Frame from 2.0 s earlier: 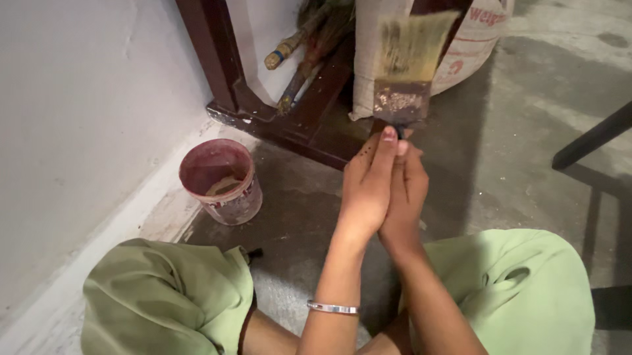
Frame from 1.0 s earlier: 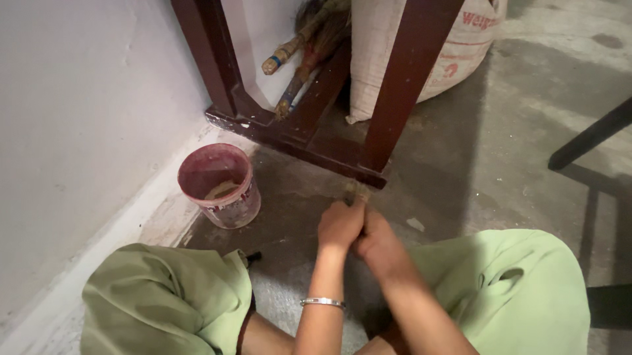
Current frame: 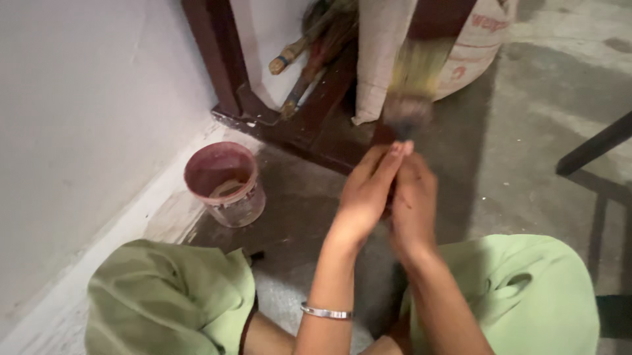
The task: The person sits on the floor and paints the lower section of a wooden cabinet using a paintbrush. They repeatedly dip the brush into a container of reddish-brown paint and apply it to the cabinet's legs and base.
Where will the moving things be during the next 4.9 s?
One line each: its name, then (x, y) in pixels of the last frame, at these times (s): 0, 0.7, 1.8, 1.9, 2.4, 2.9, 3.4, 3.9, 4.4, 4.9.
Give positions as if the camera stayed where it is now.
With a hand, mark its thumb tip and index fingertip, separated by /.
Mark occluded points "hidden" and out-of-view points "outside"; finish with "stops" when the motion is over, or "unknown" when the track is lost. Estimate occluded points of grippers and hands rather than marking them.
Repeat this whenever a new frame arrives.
wide paintbrush with black handle: (408, 108) (412, 95) (435, 105) (436, 103) (438, 104) (470, 98) (372, 201) (420, 136) (461, 91) (392, 146)
left hand: (395, 149)/(403, 146) (277, 168)/(280, 177) (318, 340)/(322, 336) (335, 295)/(331, 265) (363, 276)/(357, 287) (374, 156)/(381, 152) (386, 193)/(388, 212) (399, 169)/(407, 173) (431, 140)/(437, 128) (397, 164)/(396, 174)
right hand: (406, 155)/(385, 169) (402, 145)/(386, 163) (428, 139)/(410, 162) (427, 139)/(410, 163) (432, 138)/(413, 162) (452, 144)/(425, 160) (384, 197)/(372, 206) (415, 165)/(396, 176) (439, 134)/(423, 150) (399, 168)/(379, 168)

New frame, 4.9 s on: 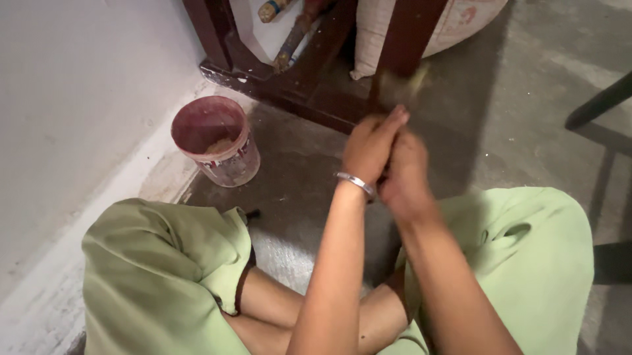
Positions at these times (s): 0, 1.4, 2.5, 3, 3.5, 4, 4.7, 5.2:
wide paintbrush with black handle: (397, 96) (447, 51) (377, 161) (402, 80) (424, 49) (387, 113) (404, 85) (384, 142)
left hand: (401, 115)/(399, 127) (418, 96)/(418, 94) (383, 142)/(376, 169) (393, 110)/(394, 117) (394, 90)/(402, 99) (387, 123)/(381, 136) (397, 108)/(389, 115) (381, 137)/(375, 148)
right hand: (402, 120)/(382, 120) (433, 102)/(415, 112) (379, 145)/(371, 138) (393, 119)/(378, 113) (409, 104)/(386, 118) (383, 132)/(369, 133) (399, 115)/(377, 115) (383, 144)/(368, 144)

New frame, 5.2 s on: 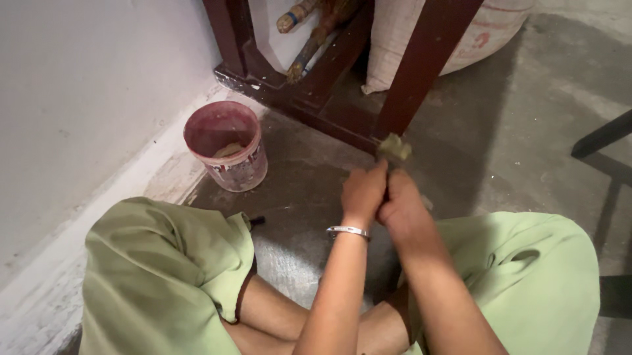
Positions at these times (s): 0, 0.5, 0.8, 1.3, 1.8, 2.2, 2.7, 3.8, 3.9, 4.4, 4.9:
wide paintbrush with black handle: (391, 158) (408, 118) (390, 116) (376, 159) (418, 95) (402, 116) (384, 162) outside (419, 64) (454, 32) (404, 178)
left hand: (388, 152)/(382, 163) (399, 139)/(391, 148) (394, 131)/(383, 145) (381, 154)/(369, 176) (403, 126)/(400, 133) (402, 136)/(402, 153) (390, 159)/(376, 176) (447, 10)/(427, 36) (414, 94)/(403, 99) (398, 90)/(388, 94) (414, 181)/(405, 188)
right hand: (390, 159)/(375, 158) (405, 151)/(381, 146) (388, 141)/(374, 143) (376, 161)/(362, 162) (401, 136)/(388, 138) (401, 141)/(383, 148) (382, 160)/(370, 160) (440, 24)/(408, 33) (411, 105)/(387, 108) (432, 23)/(399, 34) outside

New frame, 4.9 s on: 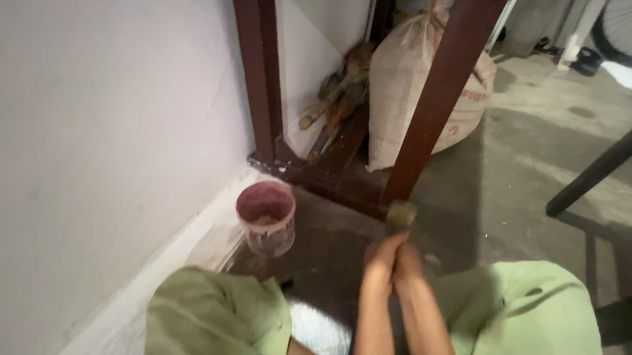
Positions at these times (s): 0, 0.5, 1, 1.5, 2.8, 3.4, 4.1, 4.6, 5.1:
wide paintbrush with black handle: (398, 226) (430, 87) (472, 20) (433, 153) (290, 213) (325, 225) (361, 176) (366, 191) (348, 182)
small pink paint bucket: (267, 218) (267, 218) (267, 218) (267, 218) (252, 219) (308, 217) stops
left hand: (405, 229)/(400, 237) (426, 105)/(435, 115) (454, 70)/(457, 74) (420, 168)/(422, 170) (247, 220)/(226, 203) (310, 194)/(314, 179) (312, 185)/(315, 185) stops
right hand: (401, 56)/(381, 66) (417, 141)/(403, 147) (453, 71)/(436, 75) (421, 169)/(407, 182) (310, 225)/(322, 248) (331, 229)/(333, 221) (383, 176)/(380, 173) (372, 191)/(374, 184) (365, 192)/(367, 186)

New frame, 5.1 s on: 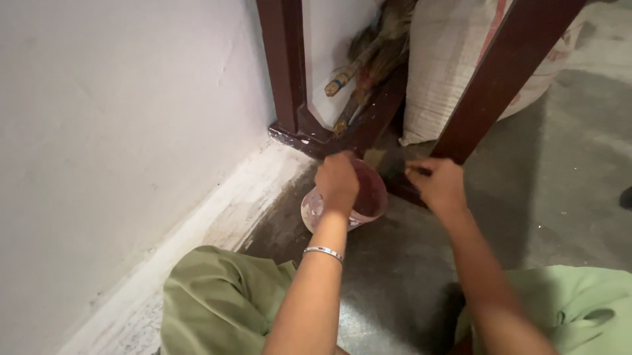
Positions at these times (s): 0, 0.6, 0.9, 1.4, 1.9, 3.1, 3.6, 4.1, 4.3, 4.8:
wide paintbrush with black handle: (391, 162) (408, 161) (540, 55) (495, 102) (396, 156) (405, 176) (415, 144) (404, 177) (400, 163) (394, 164)
right hand: (412, 175)/(414, 168) (422, 164)/(425, 160) (502, 110)/(490, 120) (449, 135)/(441, 142) (410, 170)/(412, 160) (418, 181)/(417, 175) (443, 157)/(442, 145) (422, 183)/(420, 175) (422, 179)/(420, 168) (409, 176)/(411, 166)

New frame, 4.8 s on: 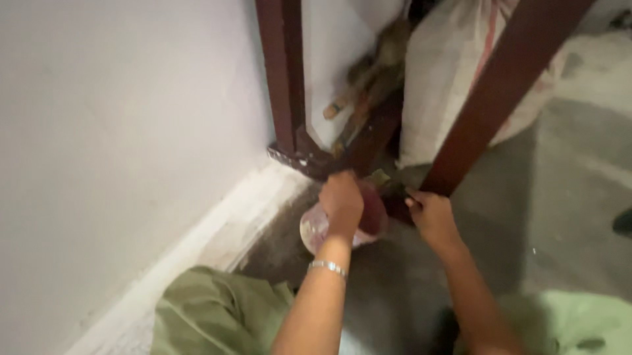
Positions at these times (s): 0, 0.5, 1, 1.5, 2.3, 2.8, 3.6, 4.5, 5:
wide paintbrush with black handle: (393, 187) (398, 197) (393, 199) (390, 198) (392, 199) (403, 189) (409, 192) (394, 207) (398, 199)
right hand: (408, 200)/(410, 190) (410, 204)/(406, 193) (406, 206)/(405, 198) (405, 207)/(403, 197) (408, 213)/(406, 206) (414, 202)/(413, 200) (425, 207)/(420, 195) (403, 216)/(406, 219) (408, 209)/(412, 214)

